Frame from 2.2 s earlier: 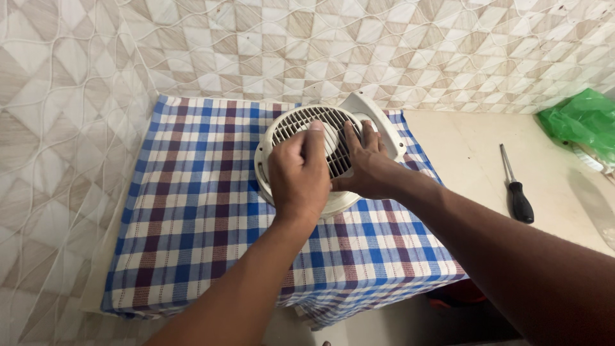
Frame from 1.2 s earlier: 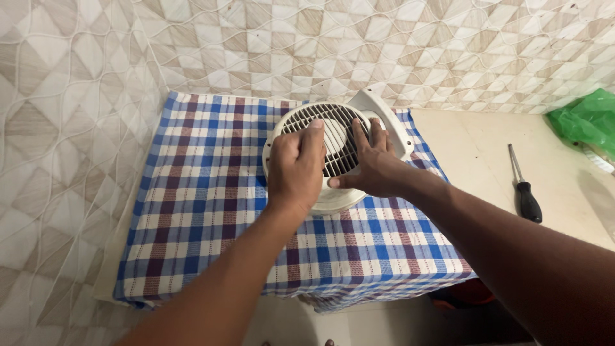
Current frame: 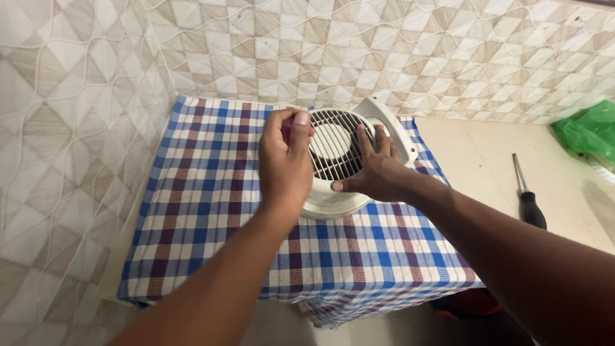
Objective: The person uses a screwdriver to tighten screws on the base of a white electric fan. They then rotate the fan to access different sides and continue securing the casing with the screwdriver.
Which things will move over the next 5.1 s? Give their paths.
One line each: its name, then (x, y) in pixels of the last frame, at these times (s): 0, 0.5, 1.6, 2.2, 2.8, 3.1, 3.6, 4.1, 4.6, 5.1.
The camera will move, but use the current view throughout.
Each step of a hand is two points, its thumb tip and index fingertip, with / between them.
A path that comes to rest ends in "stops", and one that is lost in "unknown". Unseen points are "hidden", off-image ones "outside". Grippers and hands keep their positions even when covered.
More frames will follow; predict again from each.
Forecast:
red-handled screwdriver: hidden hidden hidden hidden hidden (303, 161) (284, 155) (280, 153) stops
left hand: (305, 113)/(311, 121) (324, 112)/(323, 152) (307, 98)/(316, 127) (314, 114)/(320, 141) (312, 140)/(315, 163) (304, 104)/(308, 132) (270, 96)/(279, 111) (258, 91)/(268, 110) (244, 93)/(273, 109) (248, 96)/(264, 108)

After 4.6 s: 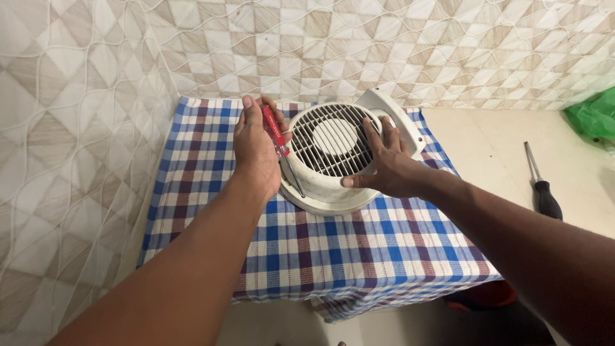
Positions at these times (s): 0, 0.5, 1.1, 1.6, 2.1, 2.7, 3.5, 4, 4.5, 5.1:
white electric fan: (341, 154) (341, 153) (341, 154) (340, 155) (340, 155) (342, 161) (341, 140) (291, 147) (307, 148) (312, 130)
red-handled screwdriver: (283, 150) (280, 149) (281, 150) (251, 169) (299, 172) (245, 230) (244, 228) (177, 268) hidden hidden
left hand: (244, 94)/(273, 108) (249, 96)/(264, 108) (256, 92)/(265, 106) (195, 143)/(221, 140) (277, 130)/(296, 138) (280, 172)/(272, 184) (266, 130)/(264, 150) (220, 113)/(217, 150) (266, 106)/(254, 145) (292, 74)/(261, 68)
right hand: (343, 187)/(369, 120) (345, 187)/(369, 119) (345, 188)/(369, 120) (344, 188)/(368, 121) (342, 190)/(367, 122) (384, 190)/(397, 171) (388, 163)/(392, 151) (345, 161)/(340, 152) (366, 148)/(368, 143) (317, 174)/(360, 80)

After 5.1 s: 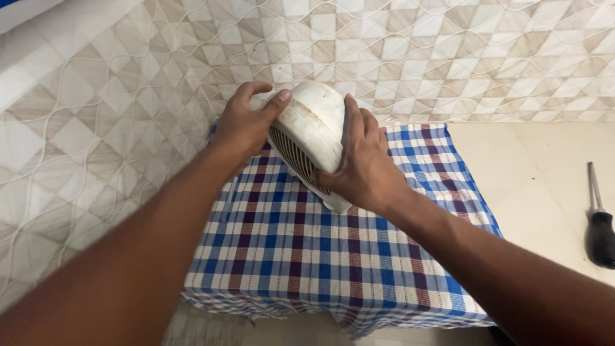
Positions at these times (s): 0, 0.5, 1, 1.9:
white electric fan: (312, 142) (319, 131) (307, 138) (289, 150)
left hand: (289, 95)/(271, 91) (306, 112)/(299, 65) (292, 114)/(270, 95) (271, 132)/(244, 108)
right hand: (315, 182)/(355, 95) (340, 149)/(370, 72) (339, 137)/(332, 67) (316, 150)/(303, 84)

